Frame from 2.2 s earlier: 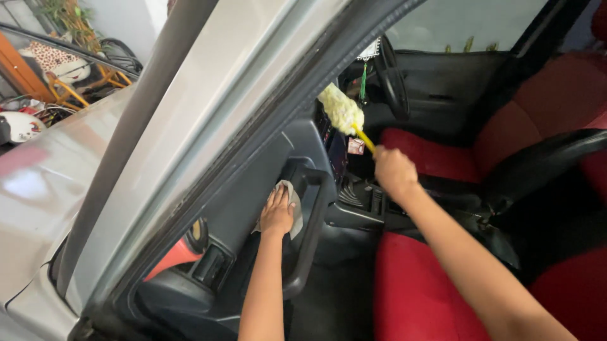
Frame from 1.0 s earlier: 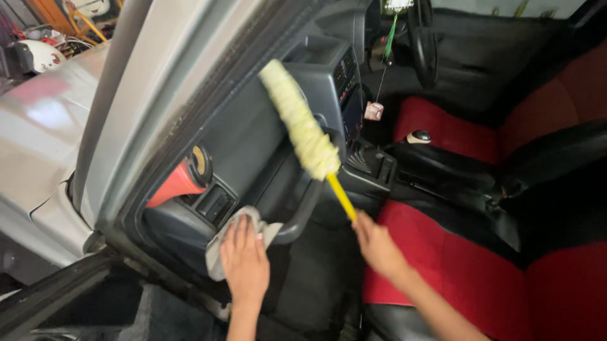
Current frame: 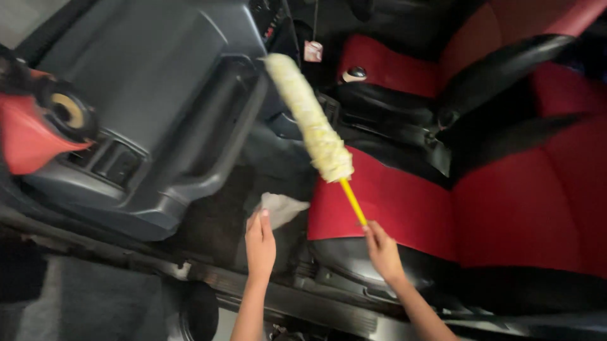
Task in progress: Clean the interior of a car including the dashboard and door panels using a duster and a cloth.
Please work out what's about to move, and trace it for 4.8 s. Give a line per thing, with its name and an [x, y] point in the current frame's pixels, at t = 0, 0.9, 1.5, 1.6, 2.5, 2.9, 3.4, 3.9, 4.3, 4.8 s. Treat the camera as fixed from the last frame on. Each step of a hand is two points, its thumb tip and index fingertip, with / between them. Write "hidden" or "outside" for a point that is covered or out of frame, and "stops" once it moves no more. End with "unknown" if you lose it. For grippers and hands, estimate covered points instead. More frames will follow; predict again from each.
fluffy duster with yellow handle: [316, 133] [397, 181] stops
grey cleaning cloth: [279, 209] [297, 268] [218, 145] [221, 136] [249, 106] [219, 159] [207, 159] [239, 139] [226, 156] [215, 180]
left hand: [268, 214]/[267, 205] [299, 232]/[299, 225] [180, 170]/[179, 163] [182, 171]/[183, 160] [182, 169]/[180, 149] [190, 190]/[183, 170] [233, 168]/[206, 149] [248, 138]/[231, 140] [226, 184]/[219, 152] [212, 200]/[202, 176]
right hand: [363, 230]/[364, 228] [300, 250]/[294, 215] [203, 182]/[200, 152] [210, 160]/[205, 144] [236, 122]/[240, 97] [219, 190]/[209, 166] [232, 153]/[221, 135] [240, 128]/[237, 107] [248, 165]/[239, 142] [236, 185]/[235, 162]

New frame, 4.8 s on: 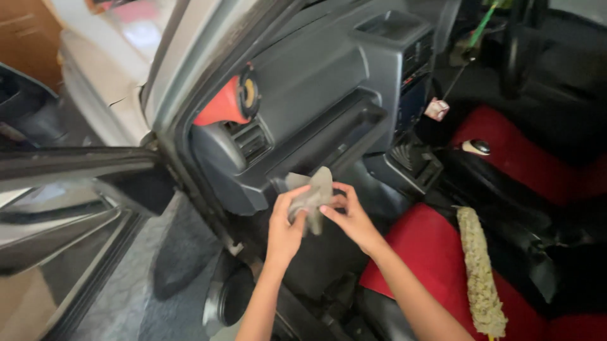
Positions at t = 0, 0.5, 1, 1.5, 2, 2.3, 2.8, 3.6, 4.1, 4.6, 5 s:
grey cleaning cloth: [311, 195] [330, 221] [321, 233] [344, 250] [342, 274] [340, 269] [335, 251] [329, 246] [332, 260] [326, 259] [343, 263]
left hand: [303, 211]/[306, 188] [297, 218]/[293, 220] [328, 221]/[326, 216] [294, 218]/[300, 216] [270, 256]/[274, 247] [275, 257]/[267, 239] [296, 256]/[286, 225] [283, 244]/[284, 234] [281, 231]/[282, 239] [305, 240]/[300, 247] [288, 249]/[287, 242]
right hand: [324, 207]/[331, 187] [367, 200]/[362, 201] [347, 252]/[342, 233] [394, 237]/[381, 226] [377, 238]/[347, 251] [361, 254]/[350, 250] [371, 255]/[368, 244] [378, 237]/[384, 237] [379, 252]/[384, 229] [345, 267]/[357, 237] [386, 245]/[383, 223]

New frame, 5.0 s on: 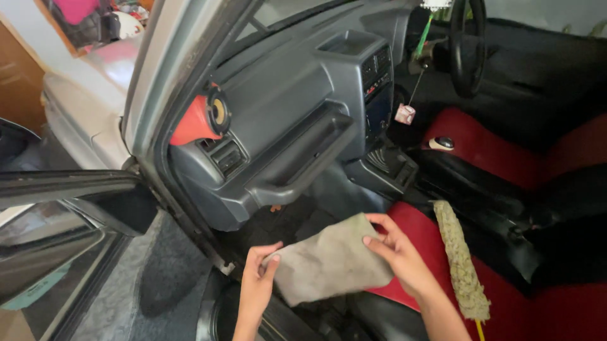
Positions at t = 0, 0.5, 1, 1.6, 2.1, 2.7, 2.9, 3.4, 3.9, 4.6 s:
grey cleaning cloth: [329, 261] [345, 262] [321, 254] [322, 257] [314, 253] [317, 250] [319, 222] [299, 169] [328, 140] [323, 143]
left hand: [277, 256]/[275, 251] [327, 268]/[330, 261] [306, 240]/[315, 231] [304, 255]/[300, 251] [297, 244]/[292, 237] [311, 233]/[312, 214] [300, 200]/[300, 188] [280, 177]/[284, 175] [281, 173]/[286, 176] [284, 172]/[281, 174]
right hand: [365, 238]/[360, 218] [358, 217]/[346, 212] [366, 233]/[337, 240] [340, 251]/[336, 227] [334, 257]/[331, 244] [333, 250]/[326, 233] [336, 214]/[327, 206] [294, 194]/[290, 173] [317, 155]/[317, 139] [317, 158]/[318, 146]

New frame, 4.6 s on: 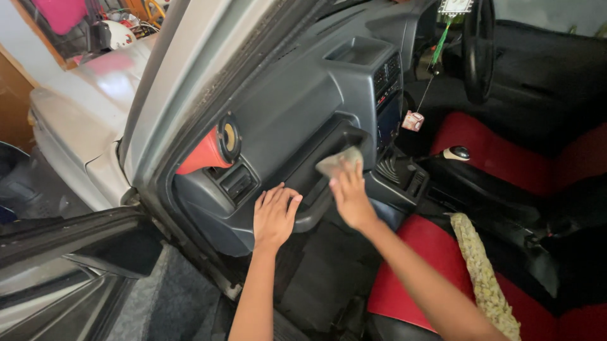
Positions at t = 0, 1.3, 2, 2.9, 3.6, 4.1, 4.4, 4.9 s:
grey cleaning cloth: [340, 164] [363, 143] [321, 205] [368, 142] [323, 190] [327, 150] [321, 147] [290, 176]
left hand: [300, 197]/[296, 198] [290, 195]/[294, 186] [291, 196]/[294, 186] [301, 196]/[304, 196] [287, 210]/[283, 190] [273, 222]/[269, 199] [273, 222]/[269, 201] [271, 223]/[268, 206]
right hand: [335, 181]/[335, 167] [347, 157]/[357, 140] [297, 223]/[298, 206] [356, 157]/[354, 143] [316, 210]/[315, 195] [343, 144]/[340, 141] [314, 164]/[313, 155] [285, 198]/[278, 185]

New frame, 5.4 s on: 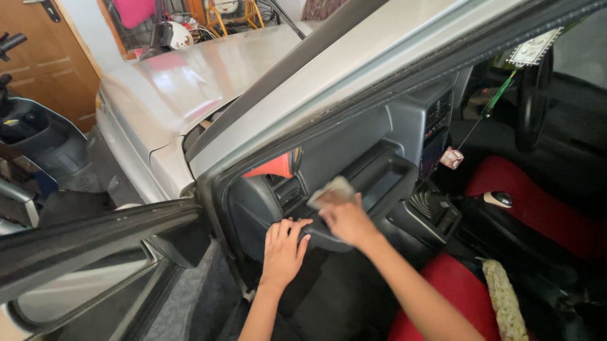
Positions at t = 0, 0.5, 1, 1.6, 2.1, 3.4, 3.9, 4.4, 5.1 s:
grey cleaning cloth: [332, 194] [334, 189] [329, 198] [322, 203] [352, 178] [356, 169] [356, 162] [370, 150] [373, 140]
left hand: [308, 237]/[307, 220] [308, 237]/[301, 227] [308, 238]/[301, 226] [309, 238]/[303, 226] [308, 242]/[303, 227] [331, 218]/[325, 205] [338, 210]/[331, 187] [331, 201]/[331, 191] [330, 197]/[328, 189]
right hand: [323, 215]/[318, 205] [327, 202]/[322, 193] [324, 217]/[317, 204] [314, 224]/[308, 218] [343, 191]/[340, 188] [345, 181]/[342, 169] [346, 172]/[342, 162] [359, 159]/[356, 152] [359, 152]/[360, 144]

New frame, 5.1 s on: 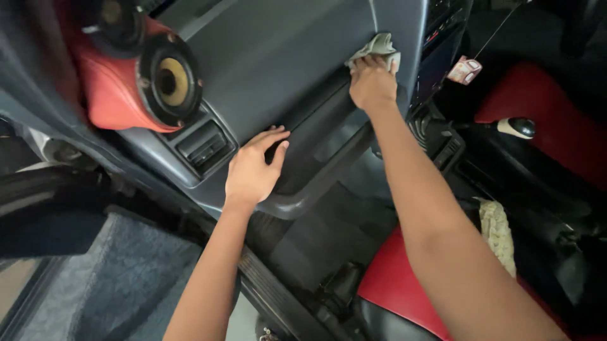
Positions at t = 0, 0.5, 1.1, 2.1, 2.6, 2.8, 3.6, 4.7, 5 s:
grey cleaning cloth: [376, 51] [327, 103] [395, 54] [317, 117] [316, 114] [315, 116] [331, 106] [285, 69] [325, 60]
left hand: [284, 144]/[287, 131] [291, 143]/[293, 130] [289, 141]/[292, 129] [286, 136]/[283, 140] [278, 141]/[279, 138] [280, 144]/[280, 143] [241, 145]/[250, 121] [231, 124]/[230, 99] [230, 126]/[230, 104]
right hand: [353, 71]/[357, 57] [315, 128]/[309, 109] [366, 68]/[381, 52] [293, 147]/[298, 118] [295, 139]/[301, 117] [297, 136]/[297, 119] [339, 110]/[342, 106] [250, 88]/[250, 66] [294, 66]/[299, 53]

